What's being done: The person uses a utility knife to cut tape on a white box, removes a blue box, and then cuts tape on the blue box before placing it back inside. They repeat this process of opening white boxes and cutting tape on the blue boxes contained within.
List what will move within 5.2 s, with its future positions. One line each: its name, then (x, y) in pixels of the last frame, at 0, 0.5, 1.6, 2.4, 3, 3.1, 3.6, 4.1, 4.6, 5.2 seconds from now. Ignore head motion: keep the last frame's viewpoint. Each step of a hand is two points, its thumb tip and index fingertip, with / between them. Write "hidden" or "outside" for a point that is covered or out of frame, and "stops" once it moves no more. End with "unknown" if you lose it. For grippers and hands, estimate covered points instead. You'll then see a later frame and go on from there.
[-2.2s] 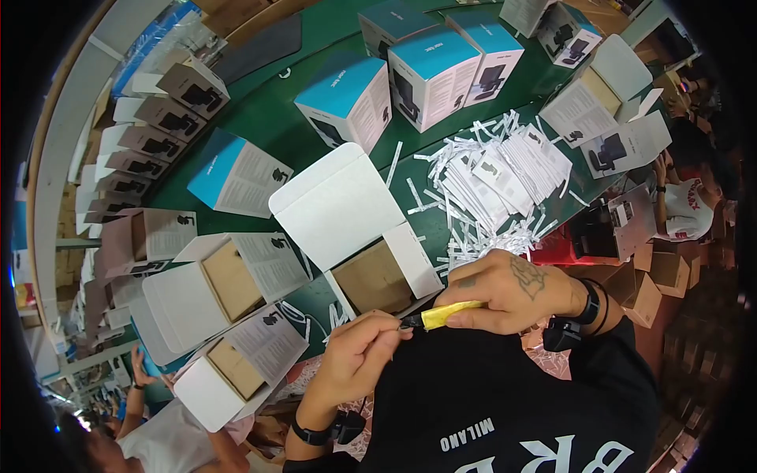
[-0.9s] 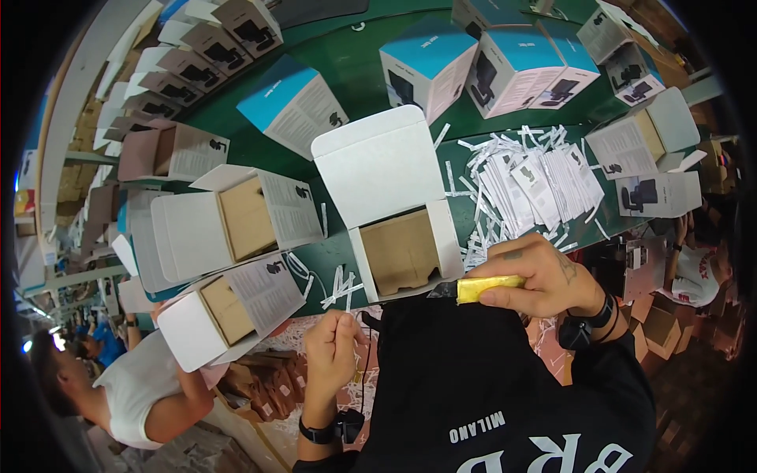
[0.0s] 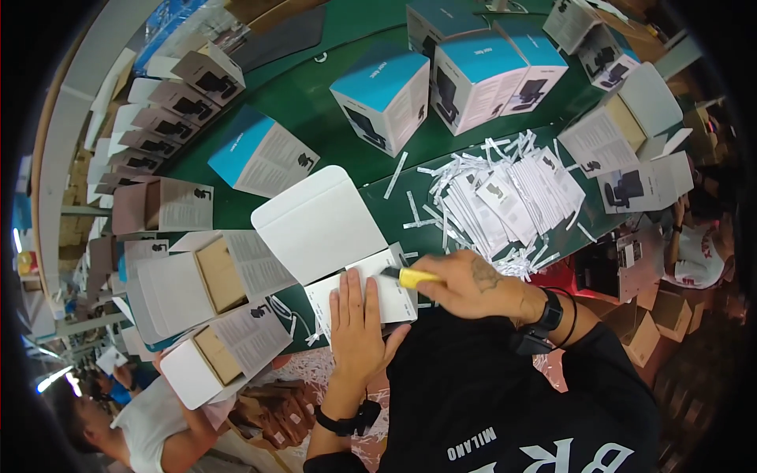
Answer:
yellow utility knife: (410, 277) (427, 268) (430, 286) (333, 301) (392, 178) (418, 206) (423, 337) (414, 328) (433, 383) (422, 318)
white and blue webcam box: (352, 284) (359, 284) (357, 287) (346, 274) (334, 280) (331, 290) (355, 302) (359, 303) (356, 297) (352, 301)
white tape backing strip: hidden hidden hidden hidden hidden hidden (364, 331) (364, 331) (423, 434) hidden
left hand: (403, 322)/(371, 280) (405, 321)/(374, 277) (406, 321)/(389, 302) (400, 336)/(398, 327) (391, 327)/(389, 314) (385, 334)/(384, 318) (377, 331)/(381, 312) (388, 324)/(396, 311) (383, 323)/(390, 310) (373, 357)/(380, 347)
right hand: (425, 281)/(418, 270) (437, 270)/(431, 267) (420, 298)/(441, 278) (328, 310)/(342, 294) (371, 190)/(381, 158) (384, 219)/(376, 200) (421, 347)/(431, 348) (406, 335)/(403, 347) (419, 406)/(436, 398) (403, 327)/(394, 295)

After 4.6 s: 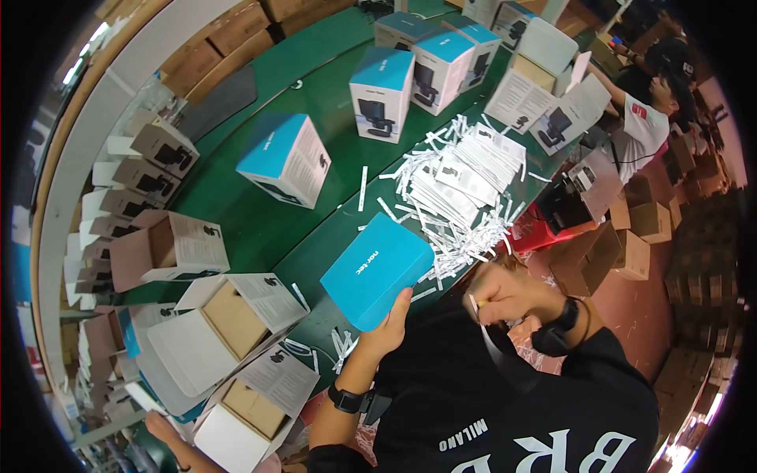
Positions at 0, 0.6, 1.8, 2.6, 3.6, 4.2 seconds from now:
yellow utility knife: (475, 307) (437, 267) (446, 299) (443, 235) (468, 194) (444, 183)
white and blue webcam box: (376, 271) (377, 267) (382, 257) (378, 249) (272, 137) (272, 137)
white and blue webcam box: (175, 247) (175, 247) (175, 247) (175, 247) (194, 199) (286, 220)
white instruction leaflet: hidden hidden hidden hidden (461, 169) (395, 172)
left hand: (406, 293)/(407, 280) (410, 329)/(412, 320) (404, 313)/(393, 273) (376, 314)/(377, 264) (205, 227)/(200, 226) (343, 278)/(341, 279)
right hand: (476, 327)/(484, 327) (425, 285)/(407, 256) (436, 291)/(423, 285) (431, 251)/(428, 221) (468, 197)/(467, 189) (414, 195)/(431, 182)

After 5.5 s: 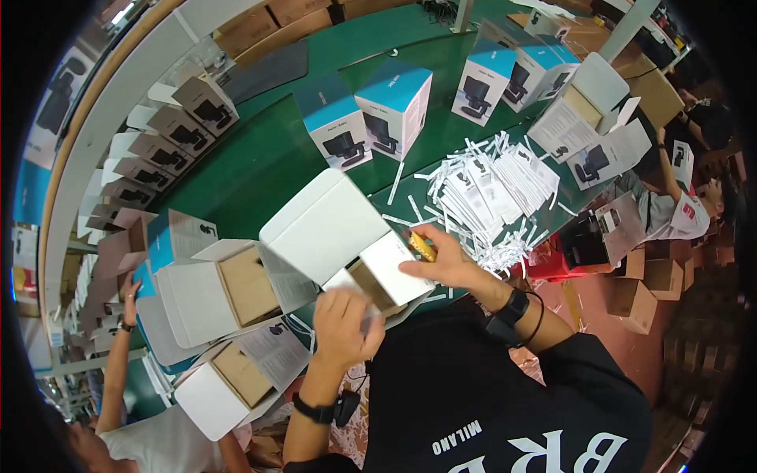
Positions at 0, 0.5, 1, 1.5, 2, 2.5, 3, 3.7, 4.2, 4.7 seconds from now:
yellow utility knife: (421, 247) (438, 244) (443, 241) (436, 256) (414, 251) (362, 279) (383, 256) (452, 272) (455, 301) (451, 302)
white and blue webcam box: (369, 272) (382, 251) (388, 254) (383, 257) (378, 261) (359, 269) (349, 266) (377, 281) (403, 281) (396, 281)
left hand: (378, 319)/(366, 303) (411, 303)/(397, 248) (409, 309)/(403, 255) unknown
right hand: (401, 269)/(408, 238) (438, 252)/(441, 232) (441, 247)/(448, 236) (427, 256)/(443, 241) (414, 259)/(421, 241) (360, 277)/(368, 266) (364, 275)/(374, 259) (438, 291)/(445, 277) (458, 305)/(460, 311) (456, 305)/(460, 313)

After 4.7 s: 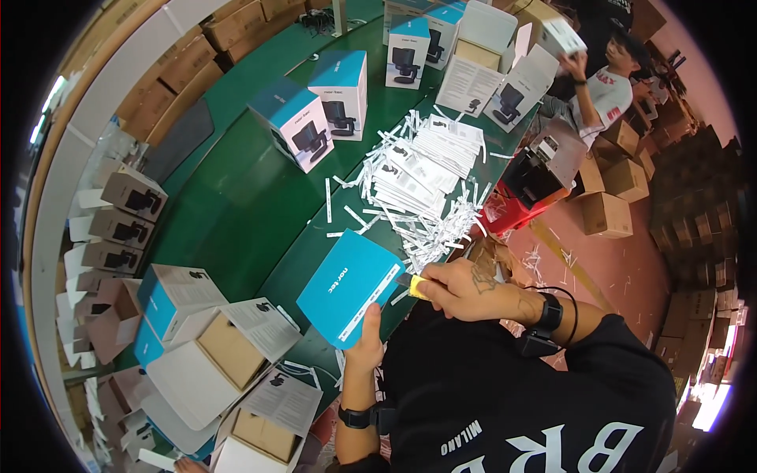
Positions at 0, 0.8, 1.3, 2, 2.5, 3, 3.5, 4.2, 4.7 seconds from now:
yellow utility knife: (416, 286) (410, 266) (407, 255) (403, 272) (412, 270) (417, 287) (415, 294) (415, 214) (440, 191)
white and blue webcam box: (351, 289) (349, 291) (351, 286) (349, 281) (348, 280) (345, 280) (345, 279) (339, 254) (282, 108)
white tape backing strip: (369, 302) (386, 322) hidden hidden hidden hidden hidden hidden hidden
left hand: (374, 309)/(369, 290) (374, 312)/(371, 298) (363, 311)/(344, 289) (368, 329)/(305, 301) (365, 327)/(342, 296) (386, 301)/(364, 258) (391, 313)/(372, 265) (353, 310)/(325, 251) (306, 130)/(271, 111)
right hand: (421, 287)/(430, 293) (406, 316)/(423, 317) (403, 283)/(389, 238) (393, 291)/(383, 266) (402, 282)/(381, 270) (412, 284)/(393, 279) (409, 294)/(391, 290) (401, 226)/(393, 198) (437, 198)/(430, 189)

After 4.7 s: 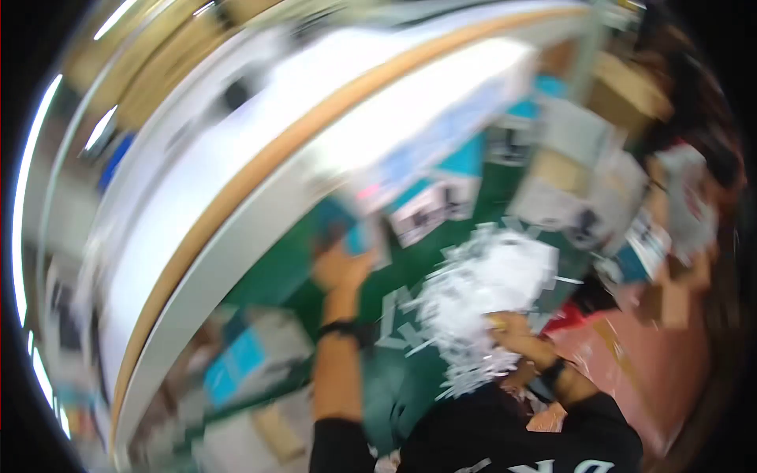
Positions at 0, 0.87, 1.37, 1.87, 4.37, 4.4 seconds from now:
yellow utility knife: (497, 323) (409, 387) (475, 313) (513, 306) (423, 412) (423, 414)
white and blue webcam box: (349, 225) (392, 267) stops
white and blue webcam box: (556, 183) (400, 319) (377, 391) (375, 385) stops
white instruction leaflet: hidden hidden (462, 302) (475, 309) (389, 419) (388, 421)
left hand: (372, 254)/(338, 225) (415, 379)/(403, 356) (369, 427)/(346, 412) (358, 433)/(346, 421) (366, 445)/(360, 442) (373, 440)/(367, 436)
right hand: (492, 330)/(488, 318) (428, 372)/(431, 366) (473, 325)/(476, 319) (514, 311)/(514, 301) (421, 414)/(409, 409) (418, 416)/(404, 410)

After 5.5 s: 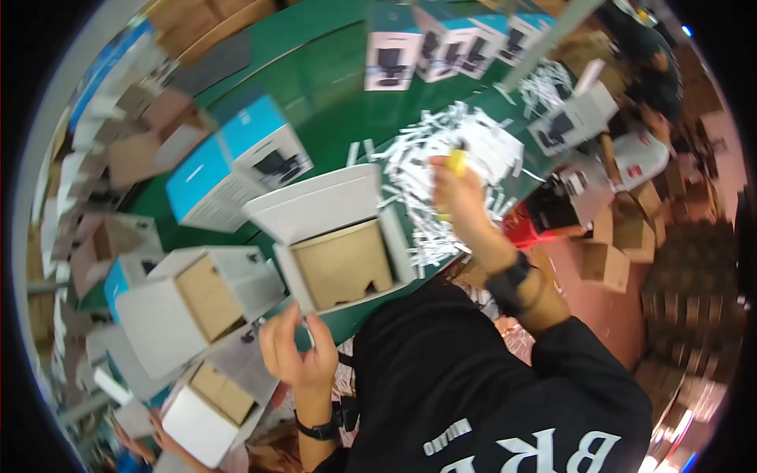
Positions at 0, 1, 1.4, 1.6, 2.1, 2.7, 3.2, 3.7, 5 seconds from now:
yellow utility knife: (454, 166) (403, 249) (404, 242) (408, 233) (423, 240) (321, 255) (297, 281) (387, 158) (412, 258)
white and blue webcam box: (339, 258) (341, 249) (336, 253) (339, 247) (329, 233) (326, 238) (330, 233) (337, 238) (350, 260)
white tape backing strip: hidden (387, 246) (387, 246) (387, 246) (413, 257) hidden hidden hidden hidden
left hand: (316, 320)/(306, 314) (382, 292)/(353, 257) (383, 286)/(350, 253) (389, 280)/(358, 246) (379, 265)/(346, 236) (383, 277)/(371, 272) (381, 281)/(375, 277) (390, 280)/(380, 270) (375, 278)/(363, 256)
right hand: (439, 173)/(433, 166) (409, 250)/(405, 232) (416, 242)/(410, 234) (406, 236)/(406, 233) (409, 268)/(422, 257) (322, 251)/(324, 243) (303, 284)/(306, 265) (359, 176)/(368, 98) (411, 269)/(421, 273)

